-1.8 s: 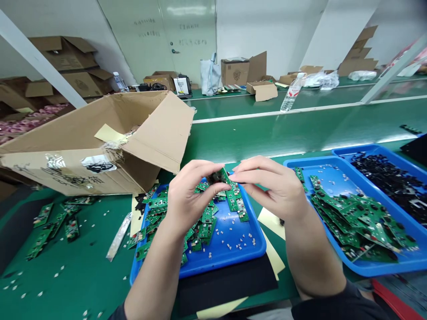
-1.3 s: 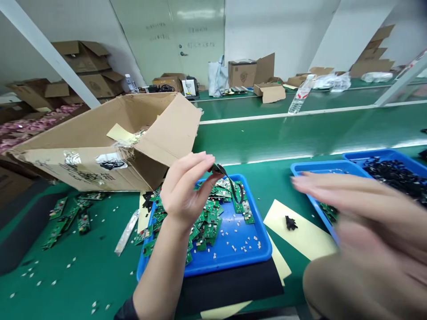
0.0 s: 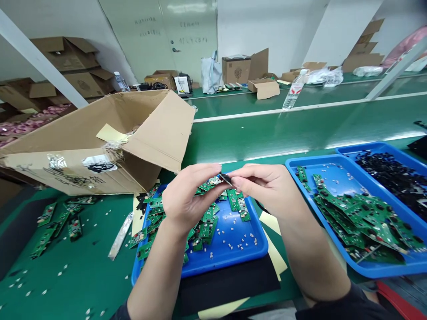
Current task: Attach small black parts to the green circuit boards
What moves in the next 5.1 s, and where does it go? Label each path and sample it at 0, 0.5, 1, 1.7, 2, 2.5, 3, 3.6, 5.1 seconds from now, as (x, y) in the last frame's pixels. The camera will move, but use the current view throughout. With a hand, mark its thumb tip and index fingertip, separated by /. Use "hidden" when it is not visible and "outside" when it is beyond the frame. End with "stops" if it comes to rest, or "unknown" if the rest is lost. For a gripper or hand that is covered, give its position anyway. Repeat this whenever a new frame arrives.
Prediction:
green circuit board: (215, 180) (221, 179) (223, 177) (222, 186) (224, 191) (227, 191) (228, 181) (223, 182) (237, 192)
thin black strip: (228, 180) (228, 181) (231, 178) (251, 180) (235, 179) (257, 189) (235, 180) (228, 181) hidden
left hand: (229, 186)/(227, 172) (232, 191)/(223, 170) (236, 186)/(229, 165) (225, 171)/(233, 175) (231, 177)/(230, 191) (242, 198)/(244, 185) (230, 185)/(234, 175) (227, 190)/(220, 172) (227, 182)/(234, 169)
right hand: (231, 183)/(224, 181) (233, 181)/(223, 175) (238, 180)/(233, 186) (239, 176)/(234, 179) (246, 178)/(236, 184) (269, 175)/(260, 148) (240, 191)/(231, 183) (231, 190)/(235, 188) (265, 157)/(260, 158)

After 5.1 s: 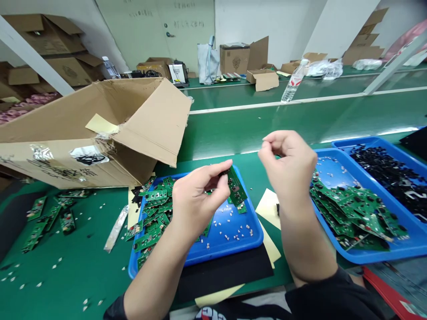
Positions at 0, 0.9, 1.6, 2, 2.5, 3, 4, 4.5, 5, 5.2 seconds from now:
green circuit board: (234, 185) (299, 226) hidden hidden hidden hidden hidden hidden hidden hidden
thin black strip: hidden (319, 220) outside hidden hidden hidden hidden hidden hidden hidden
left hand: (223, 175)/(230, 162) (288, 210)/(296, 209) (331, 219)/(338, 206) (354, 221)/(362, 200) (219, 205)/(219, 196) (206, 179)/(196, 177) (224, 200)/(223, 196) (224, 199)/(226, 193) stops
right hand: (262, 149)/(257, 150) (305, 232)/(309, 210) (407, 228)/(419, 221) (400, 209)/(399, 202) (264, 220)/(258, 197) (225, 186)/(224, 187) (231, 195)/(224, 198) (229, 199)/(222, 201) stops

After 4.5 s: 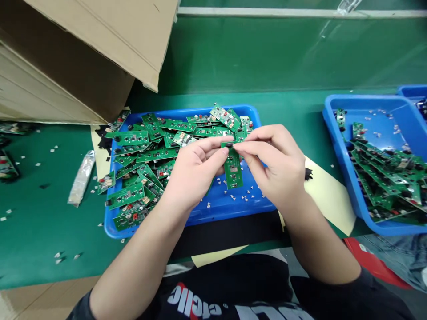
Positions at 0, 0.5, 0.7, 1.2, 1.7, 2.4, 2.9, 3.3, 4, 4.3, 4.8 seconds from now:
thin black strip: hidden hidden hidden hidden (240, 150) (261, 160) (263, 157) (266, 158) (268, 103) (238, 144) (270, 141)
green circuit board: (232, 166) (235, 168) (236, 167) (235, 163) (232, 167) (238, 169) (236, 171) (234, 169) (235, 159) (227, 157) (238, 159)
left hand: (235, 151)/(237, 142) (233, 150)/(237, 140) (233, 151)/(237, 138) (226, 147)/(230, 134) (229, 150)/(231, 137) (238, 154)/(239, 139) (234, 152)/(239, 138) (238, 156)/(242, 130) (242, 167)/(237, 112) (230, 154)/(216, 87) (232, 157)/(227, 104)
right hand: (244, 150)/(233, 153) (240, 150)/(232, 154) (240, 149)/(233, 154) (246, 149)/(232, 145) (250, 152)/(254, 106) (253, 151)/(249, 112) (254, 150)/(249, 112) (257, 147)/(248, 112) (307, 134)/(346, 92) (229, 180)/(229, 140) (268, 154)/(240, 140)

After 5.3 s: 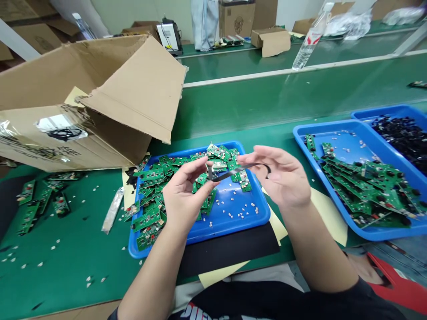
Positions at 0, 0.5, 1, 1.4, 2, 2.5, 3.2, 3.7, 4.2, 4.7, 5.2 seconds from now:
thin black strip: (259, 165) (248, 183) (224, 181) (223, 181) (230, 184) (249, 179) (260, 169) (234, 182) (233, 190) (229, 184) (229, 187)
green circuit board: (213, 175) (216, 180) (215, 186) (215, 185) (224, 185) (222, 188) (217, 189) (231, 181) (228, 184) (222, 182) (224, 184)
left hand: (218, 182)/(207, 159) (217, 181)/(226, 176) (216, 179)/(219, 175) (217, 180)/(218, 177) (228, 189)/(226, 176) (222, 181)/(228, 169) (227, 188)/(233, 175) (225, 189)/(236, 178) (219, 186)/(233, 180) (220, 184)/(228, 179) (224, 186)/(231, 181)
right hand: (269, 176)/(263, 152) (232, 187)/(223, 171) (229, 186)/(227, 184) (228, 185)/(225, 176) (231, 183)/(230, 184) (237, 179)/(232, 184) (257, 170)/(263, 144) (235, 182)/(229, 177) (233, 193)/(231, 196) (234, 187)/(235, 193) (232, 186)/(225, 177)

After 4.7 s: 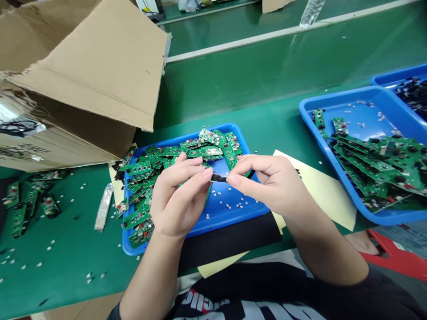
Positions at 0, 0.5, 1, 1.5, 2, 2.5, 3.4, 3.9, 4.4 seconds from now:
thin black strip: (220, 179) (220, 182) (249, 174) (224, 177) (221, 169) (276, 157) (381, 158) (420, 140) (213, 158)
green circuit board: (210, 177) (213, 180) (214, 178) (214, 173) (216, 172) (223, 185) hidden hidden hidden
left hand: (209, 178)/(216, 174) (214, 180)/(219, 177) (222, 185)/(215, 166) (221, 185)/(209, 151) (215, 178)/(218, 158) (211, 176)/(215, 160) (207, 169)/(203, 152) (177, 157)/(173, 159) (201, 180)/(214, 170)
right hand: (226, 182)/(228, 189) (224, 180)/(214, 169) (226, 176)/(219, 179) (225, 175)/(214, 180) (225, 172)/(220, 177) (252, 150)/(250, 156) (361, 159)/(365, 152) (393, 142)/(392, 134) (213, 165)/(216, 155)

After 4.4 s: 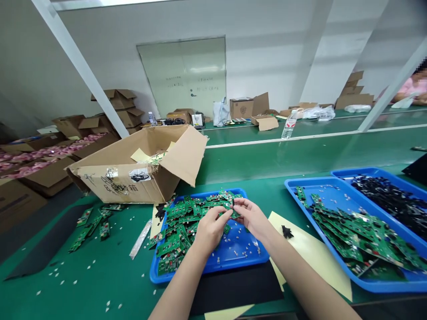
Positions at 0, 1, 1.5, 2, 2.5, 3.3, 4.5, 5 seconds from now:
thin black strip: (233, 204) (232, 213) (237, 214) (237, 214) (238, 221) hidden hidden hidden
green circuit board: (225, 225) (228, 233) (231, 239) (231, 237) (233, 240) (239, 234) (238, 233) (236, 237)
left hand: (225, 216)/(232, 213) (232, 218)/(232, 215) (238, 227)/(239, 224) (236, 222)/(237, 217) (237, 225)/(238, 221) (236, 223)/(237, 218) stops
right hand: (233, 206)/(234, 204) (235, 217)/(232, 215) (239, 213)/(237, 217) (239, 217)/(237, 215) (238, 220)/(235, 212) (240, 220)/(237, 222) (239, 221)/(232, 220) (240, 220)/(232, 219)

